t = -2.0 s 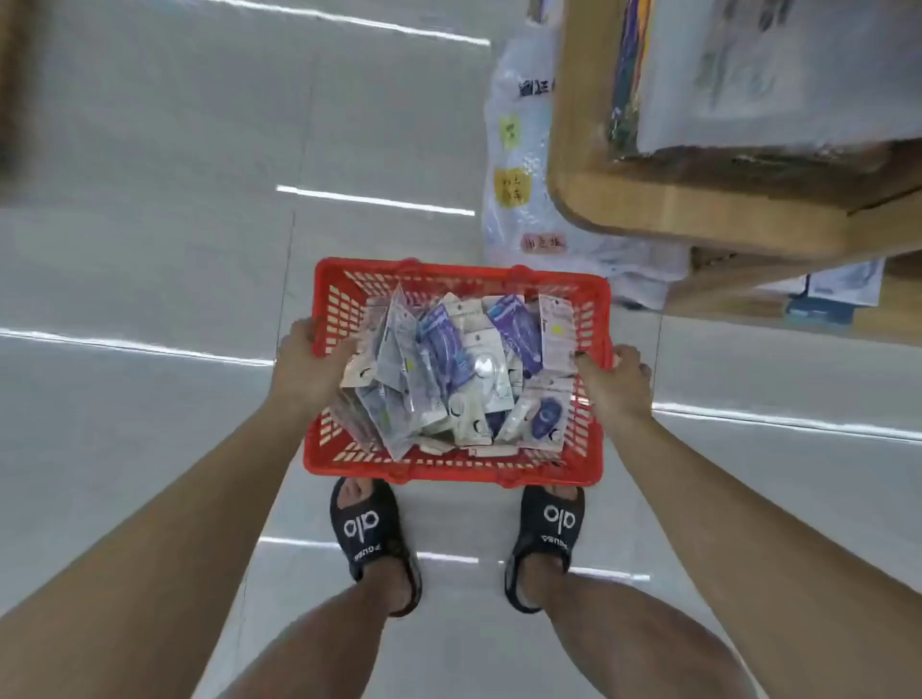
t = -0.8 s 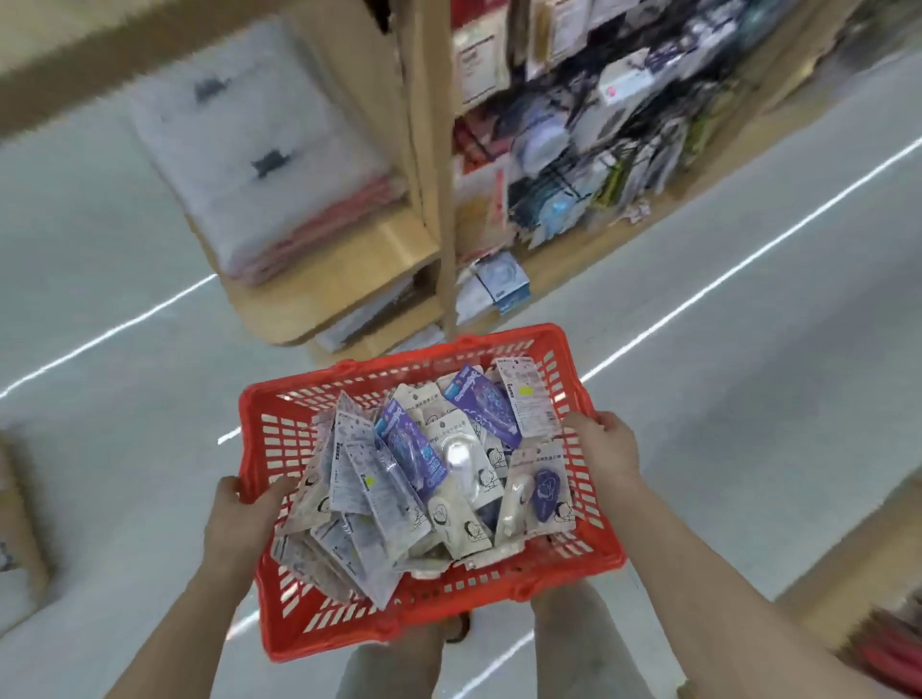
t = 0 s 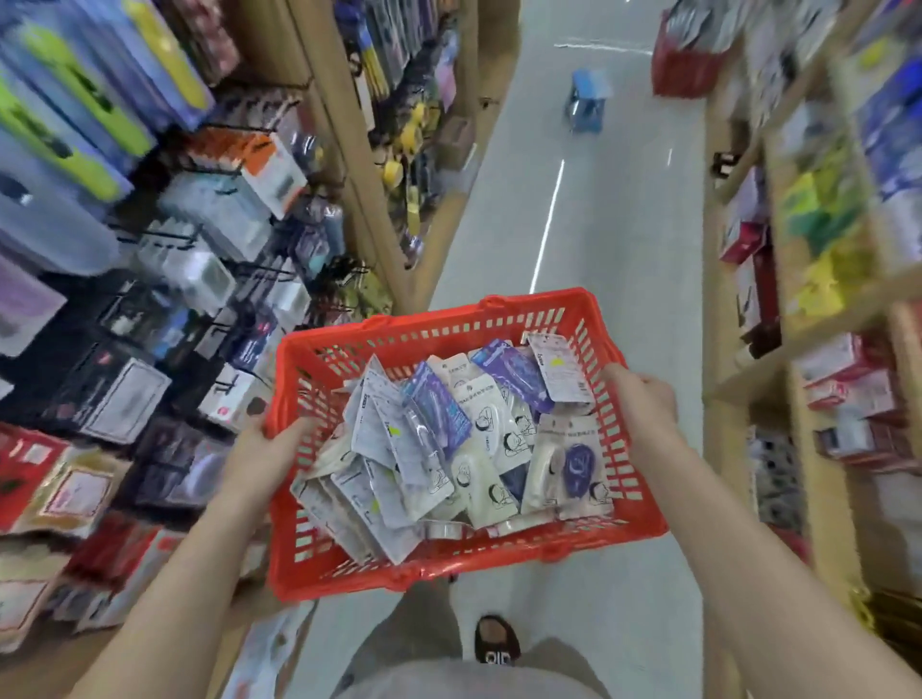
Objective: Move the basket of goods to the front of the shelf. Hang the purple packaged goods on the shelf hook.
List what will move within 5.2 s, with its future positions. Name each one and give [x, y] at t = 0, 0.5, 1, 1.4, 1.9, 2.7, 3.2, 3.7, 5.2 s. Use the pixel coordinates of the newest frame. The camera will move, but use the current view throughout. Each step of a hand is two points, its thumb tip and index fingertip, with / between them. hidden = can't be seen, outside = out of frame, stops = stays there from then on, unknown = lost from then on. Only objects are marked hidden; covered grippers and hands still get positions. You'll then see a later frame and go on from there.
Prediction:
red plastic shopping basket: [464, 444] [521, 216] [598, 58] outside outside outside outside [531, 56] [530, 80]
left hand: [320, 421]/[305, 430] [427, 159]/[405, 169] [514, 32]/[498, 39] outside outside outside outside/[534, 14] [518, 73]/[517, 82] [525, 81]/[511, 87]
right hand: [601, 375]/[598, 389] [643, 188]/[638, 208] [697, 8]/[691, 30] outside outside outside outside [523, 29]/[526, 36] [522, 75]/[510, 74]

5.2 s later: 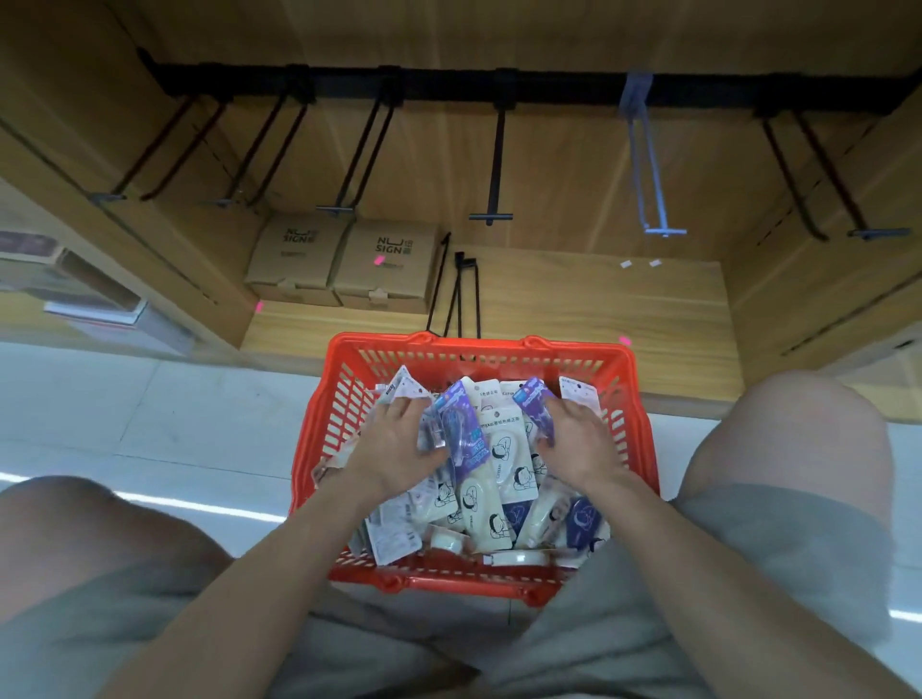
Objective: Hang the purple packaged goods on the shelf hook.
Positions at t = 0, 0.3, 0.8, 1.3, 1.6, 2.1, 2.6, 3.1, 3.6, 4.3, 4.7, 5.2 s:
purple correction tape pack: [536, 408] [536, 408] [513, 417] [516, 445] [516, 450] [509, 422] [481, 459] [499, 455] [504, 433] [454, 415] [358, 395] [220, 306]
purple correction tape pack: [462, 428] [462, 428] [462, 428] [475, 427] [474, 431] [455, 424] [442, 416] [470, 408] [477, 395] [424, 373] [336, 337] [200, 315]
purple correction tape pack: hidden hidden hidden hidden hidden hidden hidden [429, 440] [389, 407] [384, 397] [309, 391] [164, 350]
purple correction tape pack: hidden hidden hidden hidden hidden hidden hidden [447, 486] [394, 463] [390, 450] [313, 433] [169, 381]
left hand: [447, 446]/[425, 399] [470, 456]/[425, 427] [403, 439]/[391, 409] [454, 459]/[442, 431] [456, 456]/[407, 418] [447, 450]/[423, 432] [432, 446]/[405, 430] [443, 447]/[432, 441] [407, 410]/[386, 394] [390, 389]/[386, 376] [317, 339]/[310, 348] [155, 288]/[153, 307]
right hand: [542, 439]/[548, 395] [542, 458]/[544, 415] [523, 445]/[517, 401] [519, 463]/[528, 438] [515, 467]/[527, 437] [476, 393]/[504, 385] [465, 444]/[468, 433] [481, 429]/[508, 406] [485, 409]/[500, 402] [445, 393]/[435, 380] [353, 367]/[339, 353] [232, 312]/[224, 286]

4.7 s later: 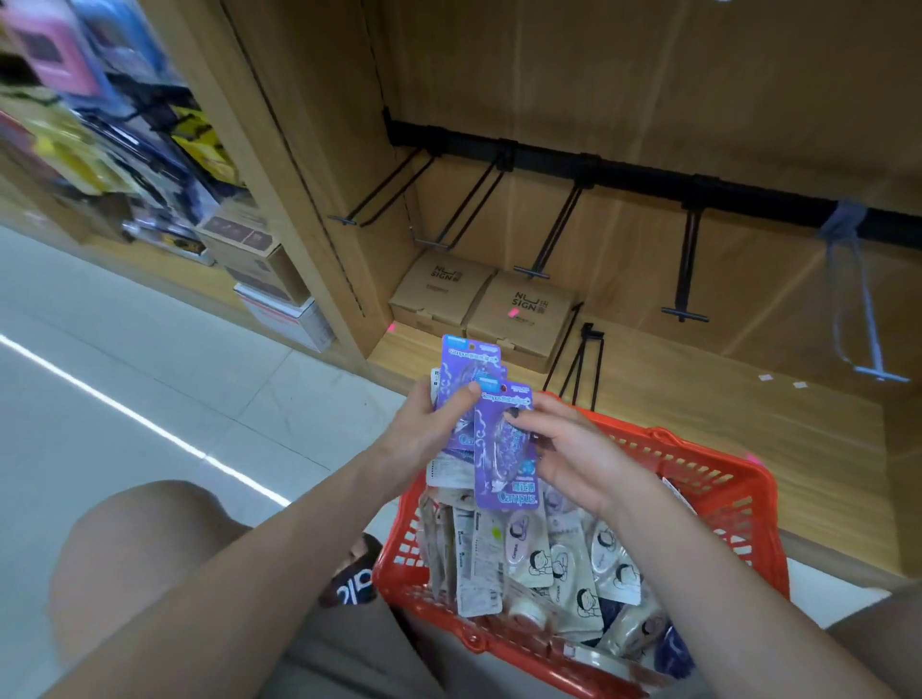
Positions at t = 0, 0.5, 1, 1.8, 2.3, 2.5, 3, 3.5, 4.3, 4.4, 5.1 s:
purple correction tape pack: [506, 447] [395, 328] [356, 266] [407, 204] [393, 196] [393, 196] [393, 196] [393, 196] hidden hidden hidden
purple correction tape pack: [468, 378] [338, 319] [307, 297] [338, 274] [340, 274] [348, 282] [359, 272] [351, 261] [407, 203] [416, 191] [416, 191]
purple correction tape pack: [455, 428] [333, 351] [297, 331] [328, 317] [330, 319] [330, 322] [305, 291] [297, 286] [327, 274] [326, 274] [360, 286]
purple correction tape pack: [449, 468] [341, 383] [307, 362] [338, 346] [340, 346] [338, 348] [309, 348] [309, 347] [329, 334] [330, 336] [329, 301]
left hand: [480, 384]/[462, 388] [361, 305]/[343, 317] [329, 289]/[302, 302] [362, 269]/[336, 280] [363, 263]/[335, 278] [353, 253]/[340, 285] [323, 274]/[302, 287] [321, 271]/[296, 280] [353, 262]/[332, 269] [352, 260]/[332, 266] [325, 263]/[345, 276]
right hand: [505, 419]/[492, 401] [409, 338]/[408, 315] [369, 276]/[376, 260] [413, 202]/[420, 228] [375, 279]/[385, 290] [368, 287]/[369, 292] [384, 290]/[389, 273] [370, 273]/[380, 258] [417, 209]/[434, 231] [411, 216]/[454, 242] [381, 282]/[378, 288]

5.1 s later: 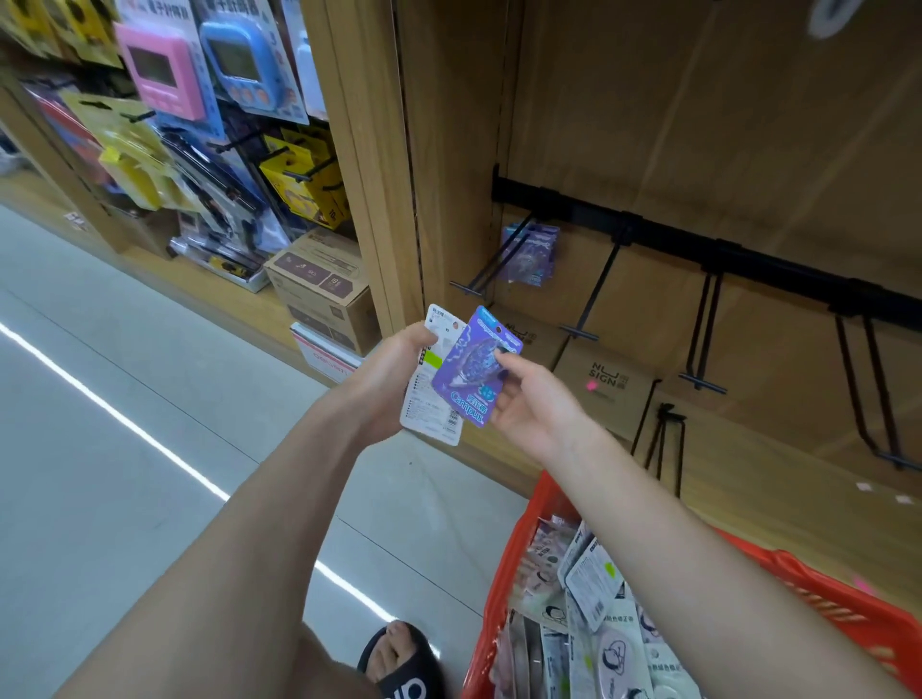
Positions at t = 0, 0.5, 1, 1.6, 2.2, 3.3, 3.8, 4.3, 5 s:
purple correction tape pack: [477, 366] [485, 370] [496, 377] [474, 357] [466, 338] [525, 257] [525, 257] [525, 257] hidden
purple correction tape pack: [436, 378] [438, 380] [429, 390] [422, 388] [407, 368] [444, 350] [459, 345] [471, 333] [528, 263]
left hand: [439, 336]/[456, 350] [462, 328]/[483, 370] [469, 365]/[432, 349] [450, 339]/[428, 353] [417, 338]/[399, 337] [451, 328]/[432, 322] [441, 306]/[418, 302] [397, 266]/[350, 222] [395, 267]/[348, 224]
right hand: [490, 358]/[478, 360] [493, 351]/[494, 347] [498, 359]/[501, 355] [480, 344]/[480, 339] [474, 332]/[477, 327] [490, 320]/[478, 335] [470, 352]/[468, 339] [477, 340]/[478, 333] [526, 267]/[529, 281]

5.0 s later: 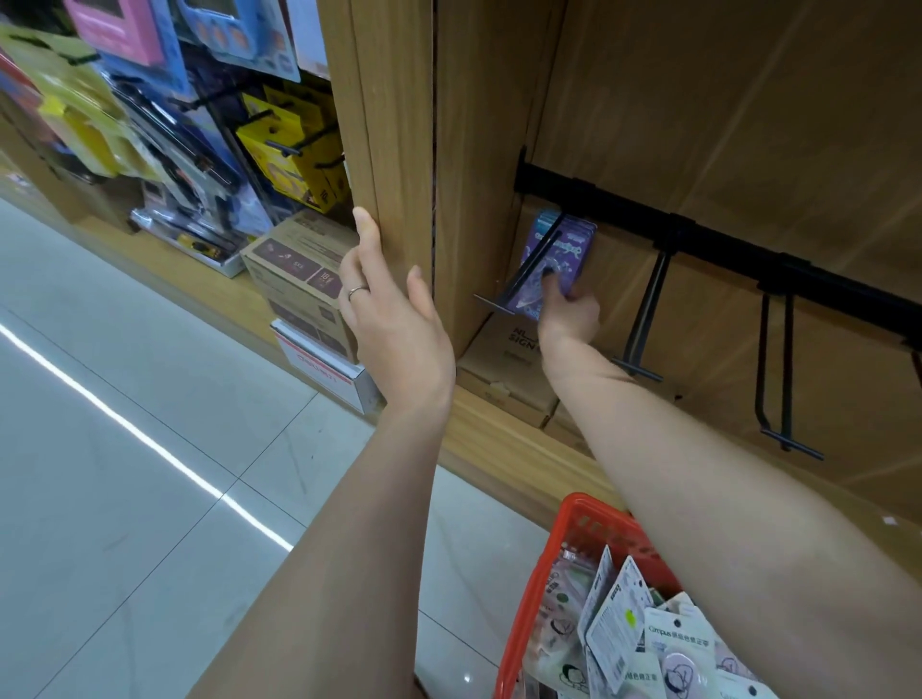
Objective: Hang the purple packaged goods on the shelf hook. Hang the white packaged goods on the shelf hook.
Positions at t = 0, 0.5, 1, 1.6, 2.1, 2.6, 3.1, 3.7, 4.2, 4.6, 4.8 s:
white correction tape pack: hidden hidden outside outside outside outside outside outside outside [804, 676] [757, 636]
white pack with pink correction tape: hidden hidden hidden hidden hidden hidden [713, 690] [718, 681] [730, 632] [680, 558] [632, 530]
white correction tape pack: hidden hidden hidden hidden hidden outside outside outside outside [804, 662] [731, 664]
left hand: [405, 271]/[349, 216] [427, 340]/[388, 309] [647, 689]/[616, 645] outside/[635, 670] outside/[680, 689] outside/[688, 682] outside outside [755, 654]/[726, 609] [749, 578]/[686, 539] [702, 560]/[636, 518]
right hand: [552, 272]/[554, 288] [563, 396]/[579, 386] [756, 696]/[758, 685] outside outside outside outside outside outside [779, 690]/[763, 620] [739, 644]/[737, 595]

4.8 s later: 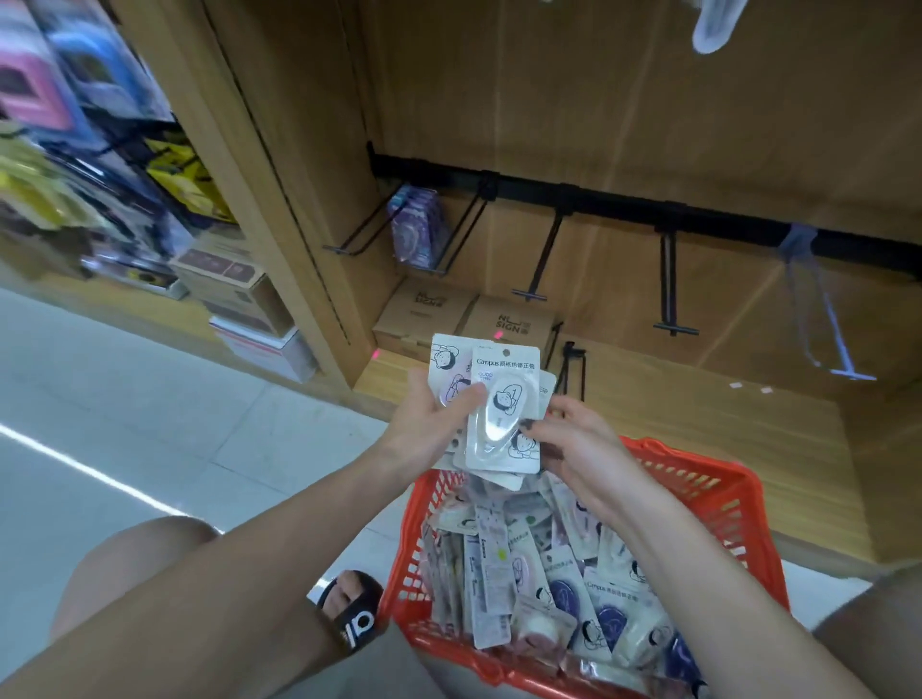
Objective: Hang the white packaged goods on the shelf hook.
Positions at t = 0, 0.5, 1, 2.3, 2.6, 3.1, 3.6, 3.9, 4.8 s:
white correction tape pack: [504, 408] [484, 362] [470, 382] [454, 291] [471, 244] [483, 230] stops
white pack with pink correction tape: [454, 382] [425, 353] [395, 353] [374, 327] [403, 310] [428, 323] [480, 344] [495, 371] [534, 337]
white correction tape pack: [519, 447] [454, 405] [427, 405] [390, 381] [419, 364] [432, 380] [442, 386] [446, 397] [441, 372]
left hand: [484, 381]/[455, 373] [453, 367]/[437, 355] [438, 381]/[392, 352] [405, 374]/[358, 329] [428, 354]/[385, 313] [443, 368]/[414, 319] [450, 372]/[436, 339] [453, 379]/[441, 345] [446, 357]/[434, 328]
right hand: [523, 434]/[522, 405] [504, 393]/[484, 370] [494, 397]/[475, 373] [449, 296]/[455, 295] [459, 240]/[480, 266] [442, 312]/[443, 322] [497, 359]/[509, 353] [513, 397]/[514, 377] [522, 357]/[529, 354]

